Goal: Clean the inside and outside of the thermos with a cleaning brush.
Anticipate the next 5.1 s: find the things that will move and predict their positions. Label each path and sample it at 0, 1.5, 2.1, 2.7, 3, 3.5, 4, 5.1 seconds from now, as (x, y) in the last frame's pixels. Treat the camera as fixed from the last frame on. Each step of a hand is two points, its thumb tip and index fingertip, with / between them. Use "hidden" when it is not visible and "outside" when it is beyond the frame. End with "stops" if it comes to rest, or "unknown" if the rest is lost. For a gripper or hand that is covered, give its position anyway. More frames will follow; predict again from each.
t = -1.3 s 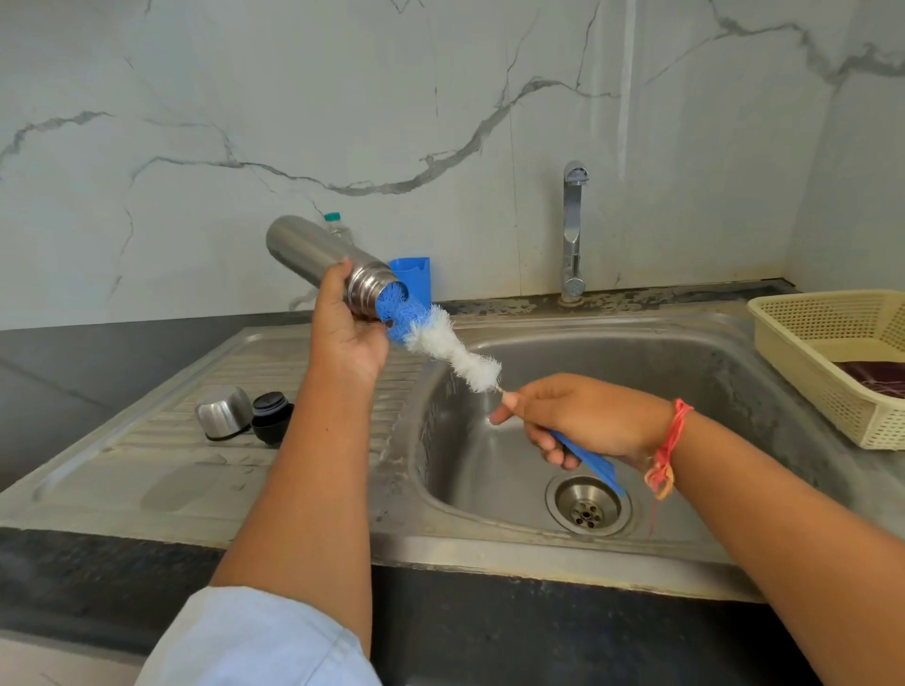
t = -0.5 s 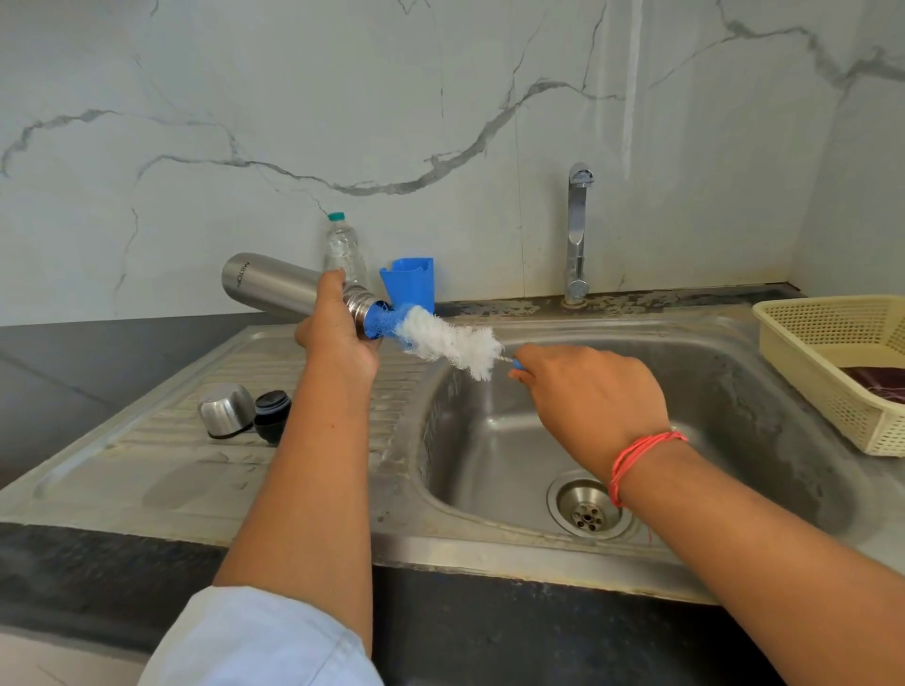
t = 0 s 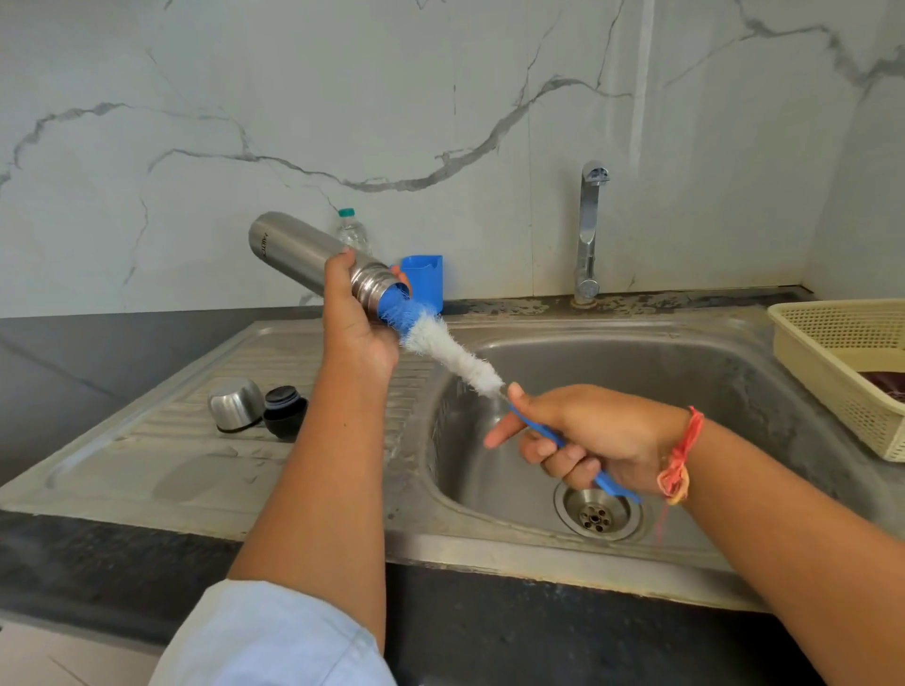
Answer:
stainless steel thermos: (317, 260) (320, 288) (326, 271) (337, 268) (350, 263) (390, 260) (381, 270) (397, 250)
blue and white bottle brush: (484, 378) (500, 373) (493, 378) (505, 368) (510, 368) (498, 361) (499, 367) (516, 333)
left hand: (367, 248)/(381, 263) (364, 268)/(376, 280) (367, 256)/(366, 276) (392, 259)/(397, 277) (401, 258)/(404, 276) (434, 267)/(425, 287) (428, 270)/(422, 287) (407, 251)/(438, 263)
right hand: (510, 382)/(494, 445) (522, 379)/(556, 424) (510, 382)/(550, 427) (524, 374)/(570, 418) (532, 377)/(579, 418) (522, 377)/(557, 412) (522, 382)/(556, 418) (532, 350)/(574, 396)

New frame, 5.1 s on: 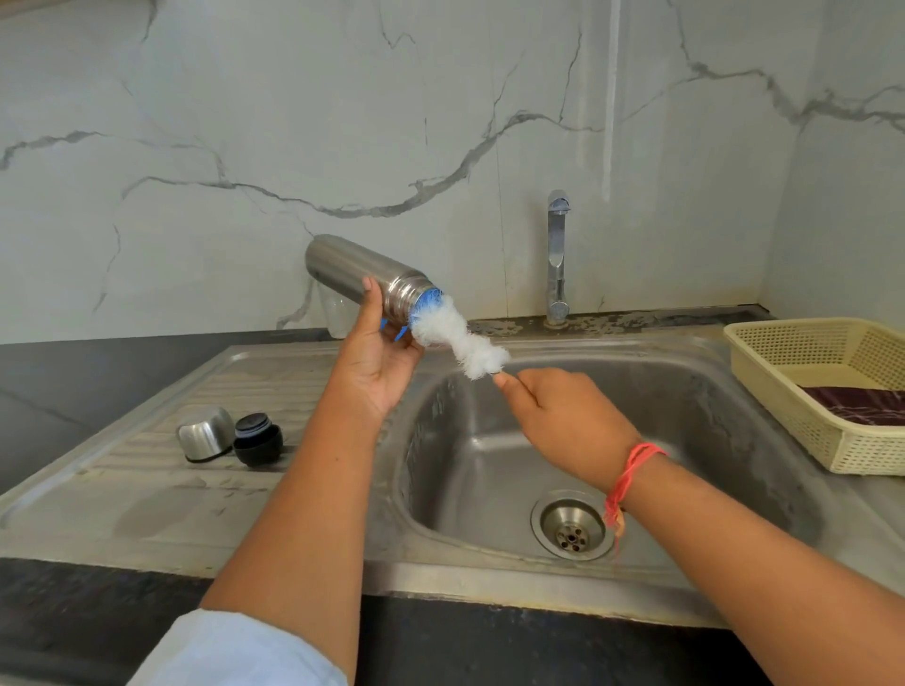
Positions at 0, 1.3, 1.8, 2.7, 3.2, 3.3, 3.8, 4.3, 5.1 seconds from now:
stainless steel thermos: (368, 277) (358, 268) (393, 271) (381, 283) (365, 288) (359, 292) (374, 293) (372, 292) (399, 287)
blue and white bottle brush: (482, 358) (453, 360) (484, 342) (451, 354) (447, 342) (437, 349) (448, 358) (447, 359) (484, 371)
left hand: (377, 278)/(409, 288) (382, 266)/(420, 277) (405, 270)/(436, 285) (406, 267)/(441, 287) (385, 268)/(417, 283) (380, 269)/(415, 285) (382, 269)/(422, 286) (378, 269)/(419, 287) (432, 278)/(447, 292)
right hand: (498, 374)/(539, 418) (468, 381)/(503, 416) (499, 359)/(532, 406) (481, 357)/(466, 401) (552, 301)/(517, 325) (486, 352)/(475, 394) (476, 375)/(476, 413) (473, 377)/(474, 417) (490, 385)/(490, 400)

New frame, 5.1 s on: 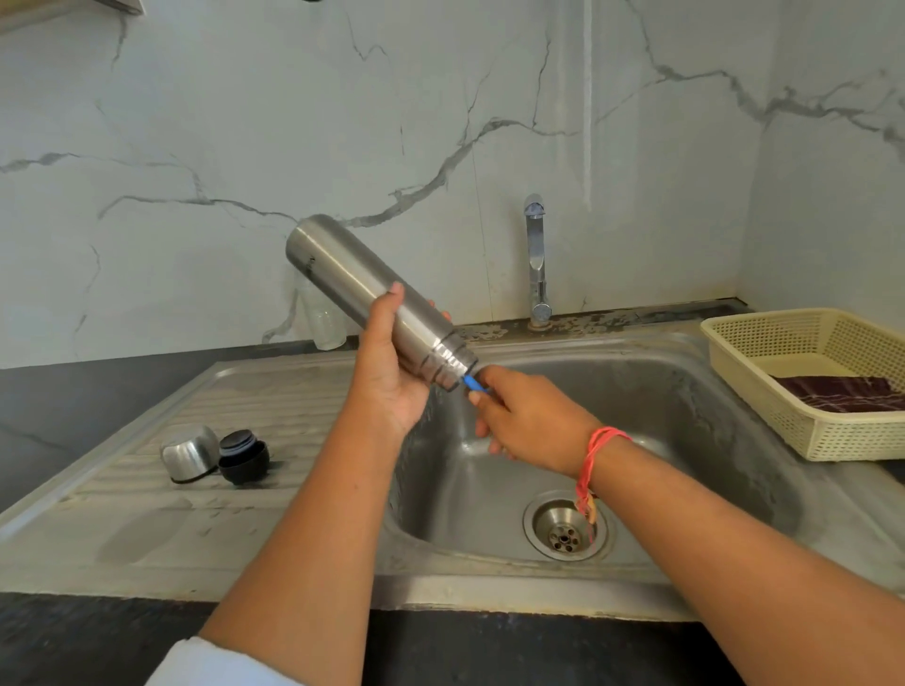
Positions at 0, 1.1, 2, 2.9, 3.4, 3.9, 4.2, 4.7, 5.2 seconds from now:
stainless steel thermos: (378, 298) (223, 344) (299, 330) (293, 326) (287, 333) (297, 331) (301, 343) (267, 339) (293, 326)
blue and white bottle brush: (465, 378) (532, 357) (509, 343) (495, 361) (496, 369) (492, 359) (483, 358) (472, 373) (479, 372)
left hand: (409, 288)/(426, 301) (249, 299)/(254, 328) (334, 290)/(328, 310) (342, 290)/(328, 304) (340, 295)/(324, 310) (344, 287)/(332, 306) (330, 291)/(328, 320) (290, 290)/(306, 307) (312, 287)/(334, 289)
right hand: (471, 392)/(473, 406) (555, 362)/(599, 388) (527, 369)/(516, 385) (511, 374)/(502, 403) (513, 384)/(506, 411) (509, 373)/(500, 399) (499, 375)/(490, 401) (487, 394)/(470, 413) unknown

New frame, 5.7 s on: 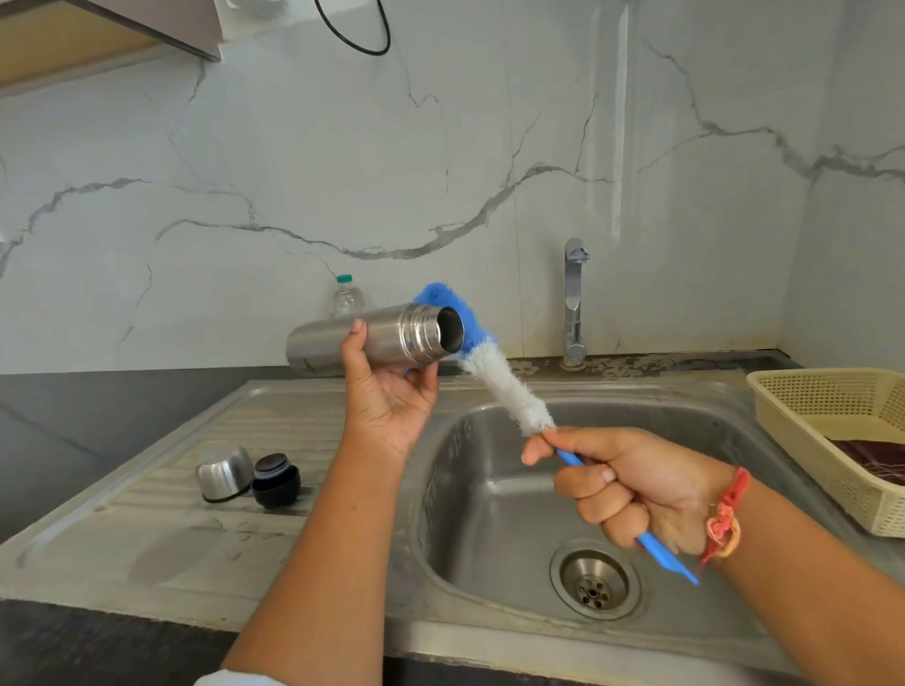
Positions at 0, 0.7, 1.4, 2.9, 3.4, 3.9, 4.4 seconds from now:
stainless steel thermos: (373, 339) (357, 339) (328, 358) (333, 349) (329, 357) (300, 370) (338, 349)
blue and white bottle brush: (532, 414) (543, 402) (531, 422) (511, 408) (512, 413) (491, 418) (515, 399)
left hand: (371, 318)/(405, 322) (411, 329)/(387, 325) (379, 329)/(360, 339) (387, 326)/(356, 337) (383, 327)/(354, 342) (320, 321)/(339, 338) (339, 319)/(370, 331)
right hand: (540, 441)/(529, 460) (561, 418)/(552, 449) (545, 435)/(541, 472) (528, 440)/(508, 435) (531, 443)/(509, 437) (517, 443)/(494, 459) (538, 430)/(507, 441)

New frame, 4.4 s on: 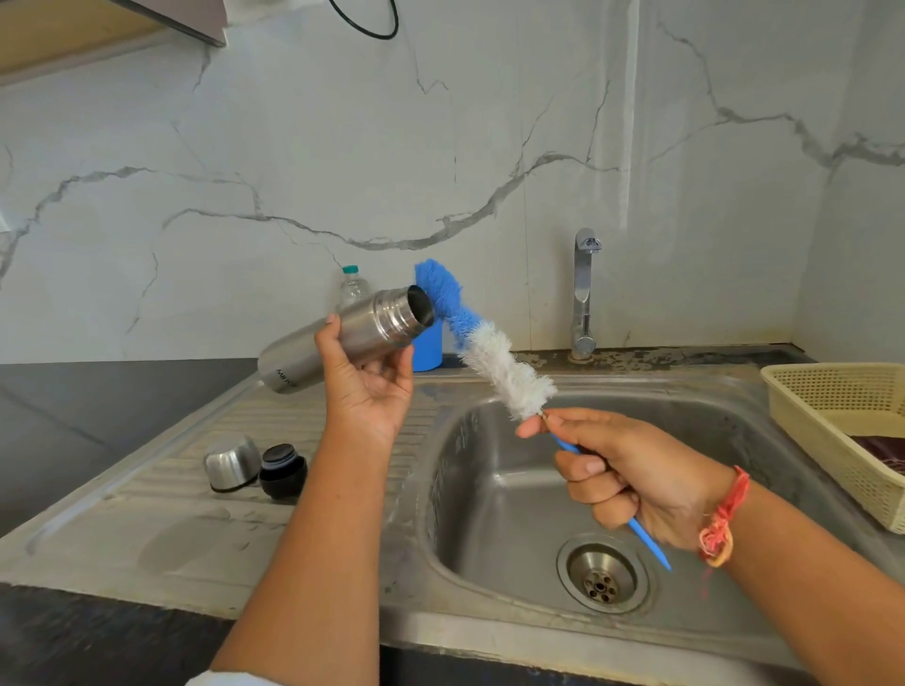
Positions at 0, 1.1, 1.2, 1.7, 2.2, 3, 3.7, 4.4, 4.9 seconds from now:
stainless steel thermos: (346, 339) (374, 343) (380, 345) (415, 340) (446, 335) (545, 361) (535, 331) (472, 318) (415, 314)
blue and white bottle brush: (527, 392) (533, 387) (524, 385) (553, 377) (571, 358) (597, 349) (610, 322) (549, 367) (551, 399)
left hand: (348, 310)/(379, 322) (398, 311)/(415, 323) (404, 313)/(420, 327) (455, 315)/(443, 327) (486, 332)/(460, 324) (563, 409)/(563, 382) (529, 360)/(547, 349) (458, 329)/(487, 326) (400, 307)/(435, 320)
right hand: (550, 423)/(519, 434) (547, 413)/(524, 422) (537, 412)/(515, 421) (553, 405)/(537, 420) (567, 387)/(565, 408) (567, 387)/(570, 380) (589, 357)/(582, 354) (572, 384)/(560, 409) (567, 413)/(557, 438)

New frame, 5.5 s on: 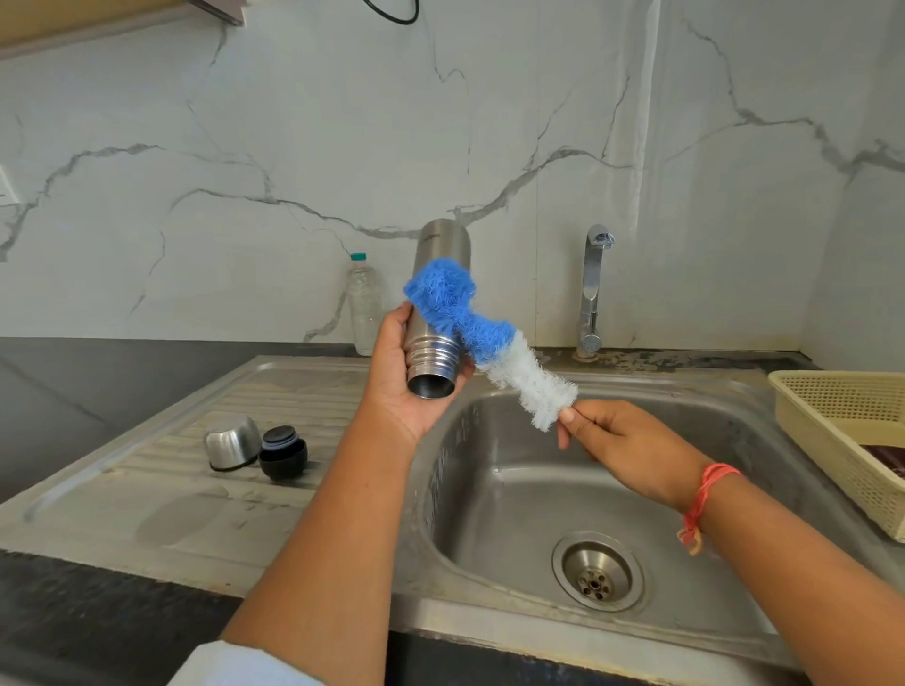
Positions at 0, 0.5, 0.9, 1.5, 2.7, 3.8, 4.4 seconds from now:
stainless steel thermos: (438, 304) (427, 302) (422, 303) (391, 327) (398, 318) (407, 319) (423, 317)
blue and white bottle brush: (549, 399) (568, 406) (574, 401) (567, 387) (563, 394) (554, 404) (557, 408)
left hand: (421, 302)/(448, 309) (420, 300)/(442, 306) (409, 295)/(439, 304) (438, 309)/(423, 317) (394, 293)/(395, 305) (407, 303)/(408, 317) (425, 302)/(412, 312)
right hand: (563, 411)/(565, 449) (581, 415)/(589, 456) (588, 412)/(597, 451) (579, 401)/(587, 444) (572, 405)/(583, 451) (561, 413)/(577, 455) (562, 415)/(581, 457)

